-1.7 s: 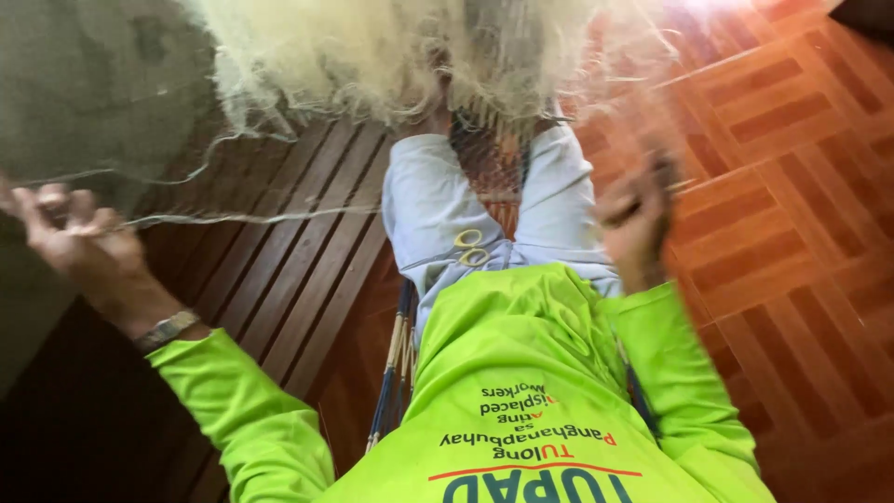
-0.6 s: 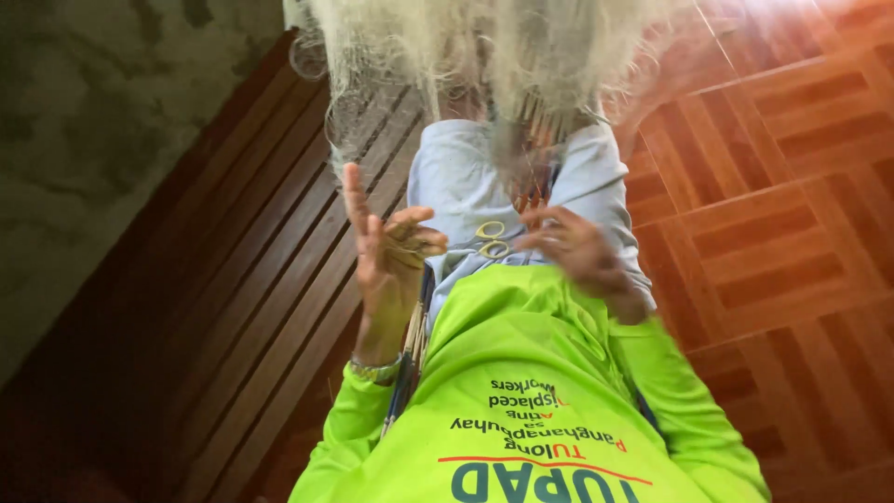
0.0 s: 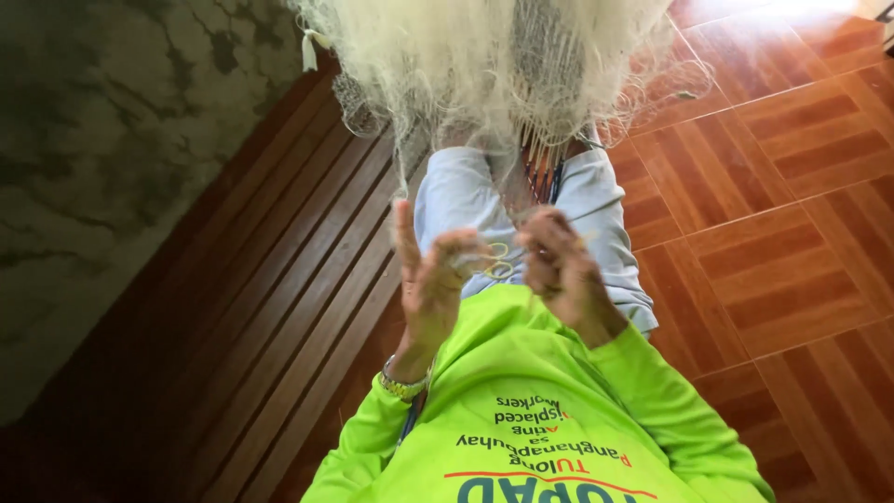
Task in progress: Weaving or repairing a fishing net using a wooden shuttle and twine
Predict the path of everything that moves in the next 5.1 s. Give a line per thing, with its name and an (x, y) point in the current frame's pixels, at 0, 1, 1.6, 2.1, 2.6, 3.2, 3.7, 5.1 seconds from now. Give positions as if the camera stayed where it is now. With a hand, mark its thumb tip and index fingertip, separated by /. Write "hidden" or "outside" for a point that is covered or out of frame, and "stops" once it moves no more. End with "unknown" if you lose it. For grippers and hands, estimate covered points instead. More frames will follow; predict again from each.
white nylon fishing net: (489, 73) (452, 111) (441, 110) (451, 117) (458, 104) (469, 98) (461, 98) (459, 121)
thin wooden netting shuttle: hidden (621, 251) (678, 235) hidden hidden (612, 261) (601, 278) (622, 259)
left hand: (422, 259)/(398, 203) (295, 245)/(274, 219) (275, 244)/(284, 216) (413, 241)/(424, 250) (435, 227)/(466, 234) (449, 218)/(487, 226) (382, 170)/(461, 156) (290, 219)/(320, 187)
right hand: (547, 225)/(543, 226) (646, 211)/(642, 203) (727, 196)/(726, 136) (724, 15)/(718, 24) (755, 81)/(731, 81) (596, 232)/(579, 249) (582, 251)/(567, 252) (632, 218)/(617, 217)

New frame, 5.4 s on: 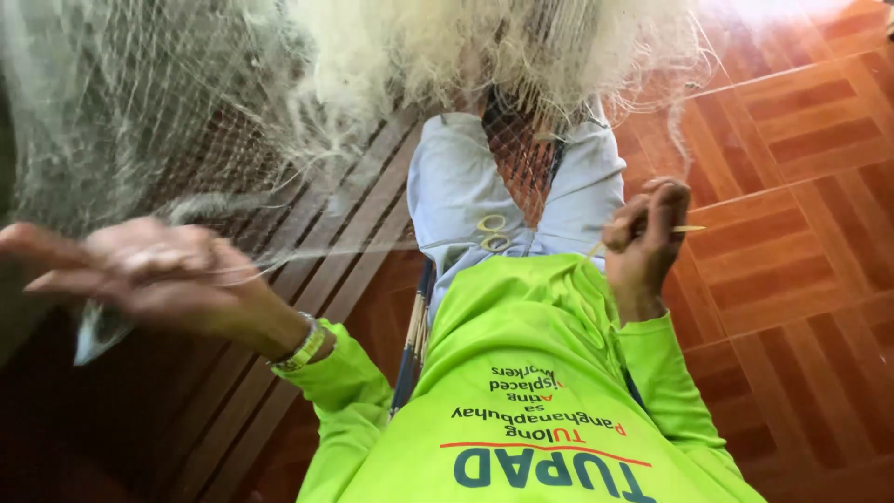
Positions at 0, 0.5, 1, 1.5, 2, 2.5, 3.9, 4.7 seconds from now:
white nylon fishing net: (405, 77) (450, 62) (448, 69) (462, 35) (465, 36) (470, 51) (481, 100) (487, 119)
thin wooden netting shuttle: (648, 233) (714, 217) (715, 207) (719, 200) hidden hidden (547, 209) (546, 197)
left hand: (92, 268)/(107, 219) (210, 248)/(186, 207) (227, 249)/(204, 211) (235, 251)/(257, 243) (310, 261)/(214, 208) (392, 247)/(400, 217) (367, 222)/(396, 193) (396, 213)/(394, 167)
right hand: (668, 189)/(650, 196) (763, 169)/(743, 171) (759, 155)/(751, 152) (757, 147)/(756, 144) unknown

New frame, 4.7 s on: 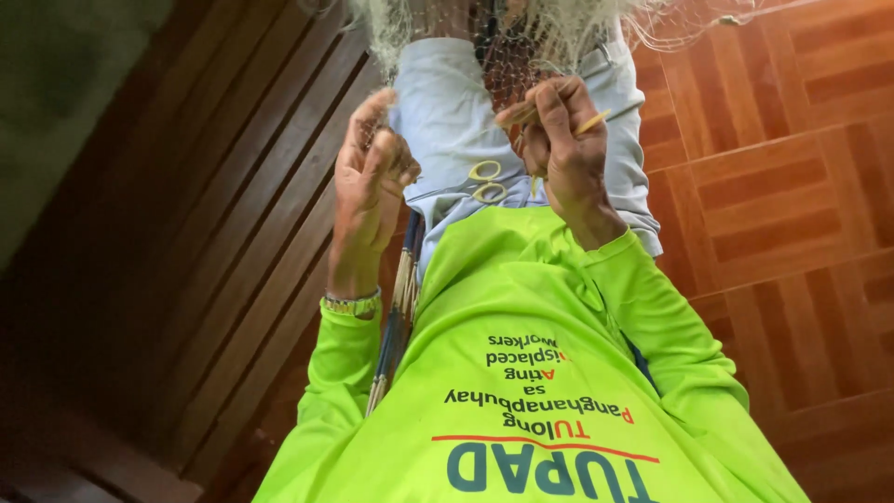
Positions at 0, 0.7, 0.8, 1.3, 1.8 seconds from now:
thin wooden netting shuttle: (568, 137) (544, 113) (542, 118) (543, 188) (539, 187)
small yellow-handled scissors: (475, 184) (475, 184) (475, 184) (456, 185) (457, 191)
left hand: (386, 150)/(384, 94) (334, 107)/(336, 117) (322, 112)/(327, 121) (319, 135)/(325, 139) (311, 131)/(381, 136)
right hand: (550, 96)/(540, 102) (508, 82)/(498, 91) (505, 89)/(497, 99) (482, 194)/(472, 172) (487, 191)/(462, 172)

